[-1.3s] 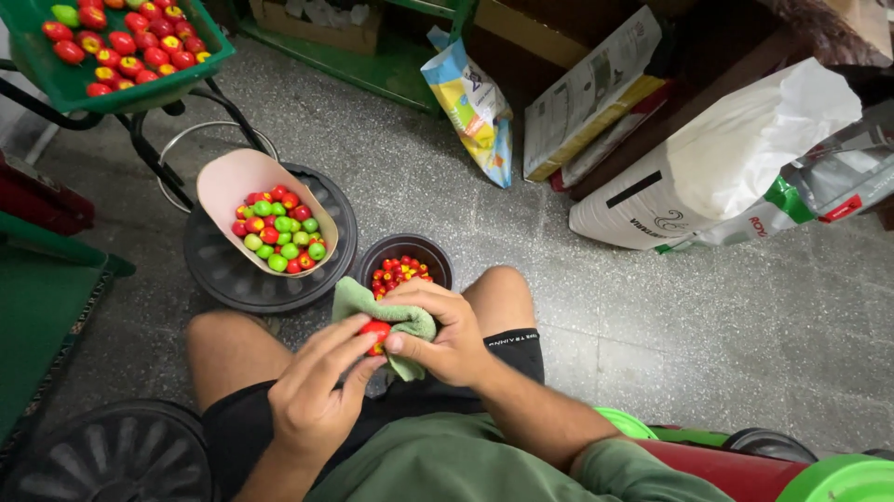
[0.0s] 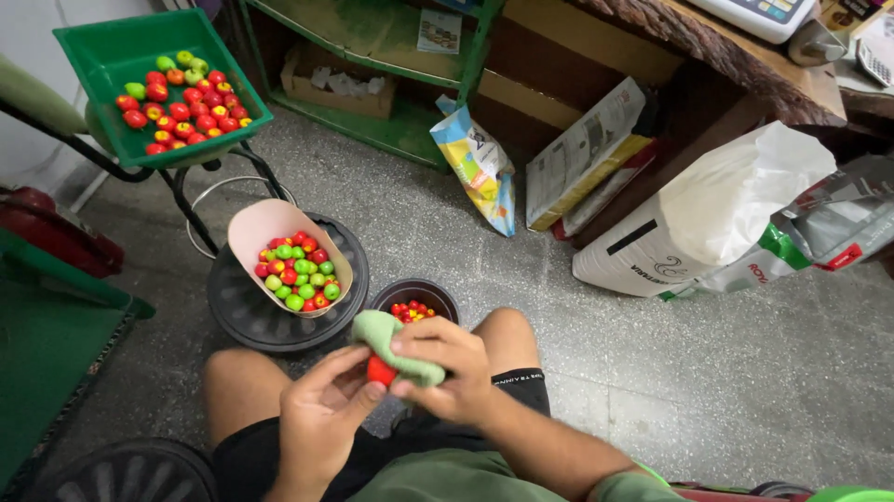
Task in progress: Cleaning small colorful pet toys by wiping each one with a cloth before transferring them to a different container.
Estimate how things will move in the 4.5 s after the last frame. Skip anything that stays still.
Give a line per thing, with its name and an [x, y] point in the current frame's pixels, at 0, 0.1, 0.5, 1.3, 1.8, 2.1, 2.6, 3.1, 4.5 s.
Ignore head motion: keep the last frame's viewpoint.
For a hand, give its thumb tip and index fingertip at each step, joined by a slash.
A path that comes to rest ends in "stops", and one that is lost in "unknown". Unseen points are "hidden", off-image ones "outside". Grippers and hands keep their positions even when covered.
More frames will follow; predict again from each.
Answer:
green cloth: [394, 346] [390, 360] [394, 369] [411, 365] [412, 358] [419, 351] [412, 401] [414, 409] [380, 385]
small red apple-shaped toy: [381, 368] [380, 381] [387, 395] [402, 388] [400, 385] [407, 365] [389, 350] hidden hidden
left hand: [383, 387]/[371, 354] [378, 394]/[374, 365] [387, 407]/[386, 391] [410, 411]/[395, 379] [405, 396]/[395, 375] [419, 381]/[400, 358] [398, 359]/[384, 343] [396, 350]/[374, 330] [387, 373]/[381, 363]
right hand: [394, 391]/[395, 350] [391, 413]/[393, 359] [404, 417]/[396, 368] [427, 386]/[409, 359] [414, 406]/[419, 366] [421, 352]/[416, 345] [399, 389]/[404, 387] [393, 405]/[404, 397] [395, 382]/[397, 349]

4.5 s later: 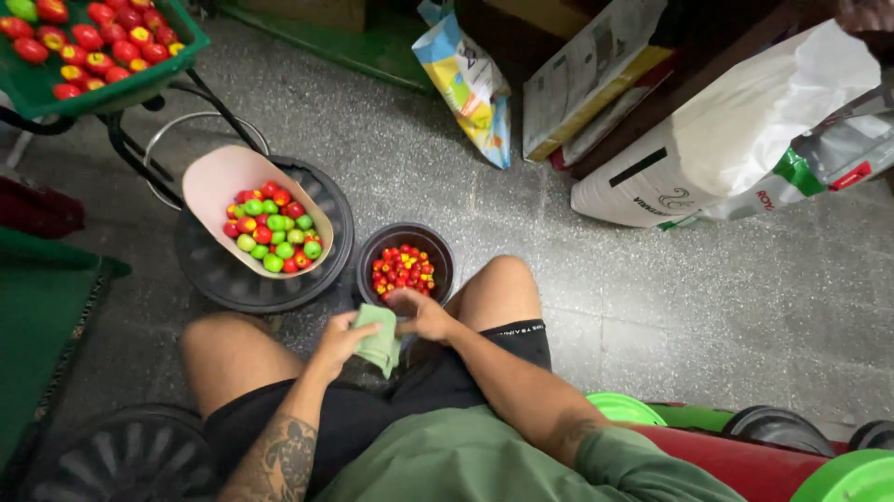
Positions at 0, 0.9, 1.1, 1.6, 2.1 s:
left hand: [381, 325]/[374, 315] [373, 309]/[372, 300] [379, 316]/[381, 328] [373, 311]/[367, 319] [384, 315]/[374, 312]
right hand: [391, 331]/[391, 297] [380, 335]/[378, 317] [377, 348]/[374, 329] [380, 353]/[370, 307] [379, 279]/[381, 273]

